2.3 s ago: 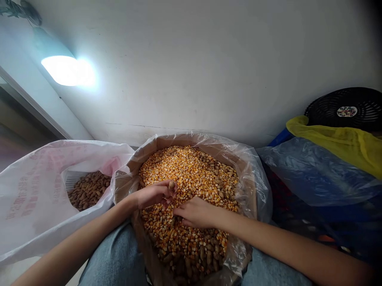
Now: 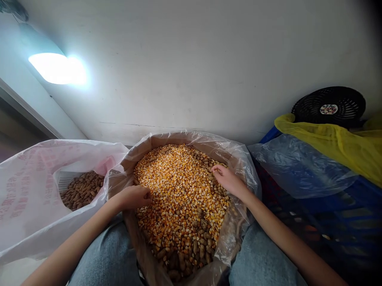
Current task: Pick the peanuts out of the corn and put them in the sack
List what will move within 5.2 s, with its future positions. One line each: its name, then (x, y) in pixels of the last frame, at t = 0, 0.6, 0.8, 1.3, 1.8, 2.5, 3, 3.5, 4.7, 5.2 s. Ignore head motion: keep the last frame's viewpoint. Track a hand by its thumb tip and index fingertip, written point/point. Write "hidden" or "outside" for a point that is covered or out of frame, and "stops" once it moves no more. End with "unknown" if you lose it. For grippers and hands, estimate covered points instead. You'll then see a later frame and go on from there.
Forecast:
handful of peanuts: (143, 196) (136, 176) (137, 181) hidden hidden hidden (132, 188) (90, 182) hidden hidden
handful of peanuts: hidden hidden hidden (226, 172) hidden hidden (217, 178) (214, 178) (148, 128) hidden
left hand: (152, 201)/(149, 203) (139, 165)/(139, 175) (147, 178)/(144, 183) (139, 198)/(139, 200) (139, 202)/(137, 203) (144, 192)/(140, 196) (140, 176)/(138, 183) (96, 173)/(90, 165) (118, 173)/(121, 169) (132, 175)/(134, 173)
right hand: (213, 171)/(212, 173) (215, 179)/(217, 180) (212, 176)/(213, 178) (221, 161)/(223, 168) (208, 180)/(213, 181) (206, 175)/(207, 178) (210, 170)/(210, 173) (206, 171)/(210, 176) (145, 123)/(137, 126) (177, 152)/(175, 150)

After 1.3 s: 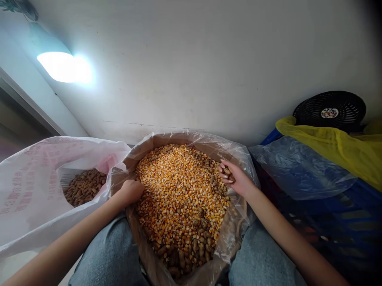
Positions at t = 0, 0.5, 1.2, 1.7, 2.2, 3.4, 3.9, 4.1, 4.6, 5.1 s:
handful of peanuts: hidden hidden hidden (134, 185) (94, 178) hidden hidden hidden hidden hidden
handful of peanuts: (227, 172) hidden hidden (219, 178) (216, 178) (152, 127) hidden hidden hidden hidden
left hand: (141, 196)/(141, 198) (141, 200)/(139, 201) (146, 190)/(142, 194) (142, 174)/(141, 181) (99, 170)/(94, 162) (121, 170)/(123, 167) (134, 173)/(136, 171) (150, 164)/(148, 160) (168, 148)/(169, 145) (165, 147)/(171, 151)
right hand: (222, 161)/(224, 168) (209, 181)/(213, 182) (207, 175)/(208, 178) (211, 170)/(212, 173) (208, 171)/(211, 176) (149, 122)/(141, 125) (179, 151)/(177, 149) (211, 150)/(208, 151) (203, 152)/(200, 153) (187, 146)/(178, 153)

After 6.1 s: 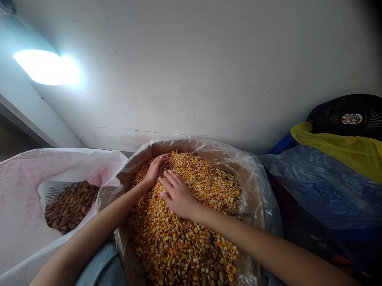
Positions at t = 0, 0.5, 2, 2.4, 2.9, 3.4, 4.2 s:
handful of peanuts: hidden hidden hidden hidden hidden (199, 162) (197, 170)
left hand: (162, 157)/(168, 156) (161, 156)/(166, 152) (170, 164)/(170, 154) (173, 167)/(173, 159) (167, 164)/(169, 158) (168, 168)/(167, 166) (164, 164)/(163, 164)
right hand: (162, 191)/(159, 178) (161, 185)/(158, 167) (180, 168)/(184, 159) (179, 170)/(184, 161) (182, 170)/(182, 169) (199, 157)/(195, 158) (192, 163)/(192, 170)

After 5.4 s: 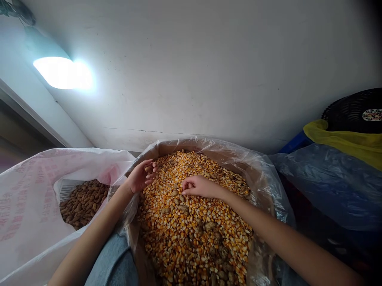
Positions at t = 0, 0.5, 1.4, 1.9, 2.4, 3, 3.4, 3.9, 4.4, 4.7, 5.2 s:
handful of peanuts: (149, 170) (167, 187) (165, 179) (166, 188) (156, 180) (161, 192) (159, 202) (124, 178) hidden hidden hidden
handful of peanuts: (190, 186) hidden hidden (199, 179) (197, 182) (195, 186) (198, 198) (158, 193) (115, 187) hidden hidden
left hand: (155, 162)/(156, 168) (176, 193)/(175, 192) (172, 177)/(171, 178) (176, 191)/(175, 191) (164, 171)/(164, 176) (171, 198)/(168, 201) (168, 207)/(168, 207) (126, 171)/(127, 175) (33, 201)/(44, 193) (71, 221)/(82, 208) (146, 193)/(143, 199)
right hand: (183, 193)/(185, 191) (185, 184)/(186, 187) (182, 216)/(181, 209) (191, 167)/(189, 175) (187, 216)/(184, 215) (187, 172)/(187, 181) (192, 208)/(192, 209) (208, 227)/(207, 229) (102, 181)/(106, 188) (118, 188)/(121, 185) (171, 209)/(169, 207)

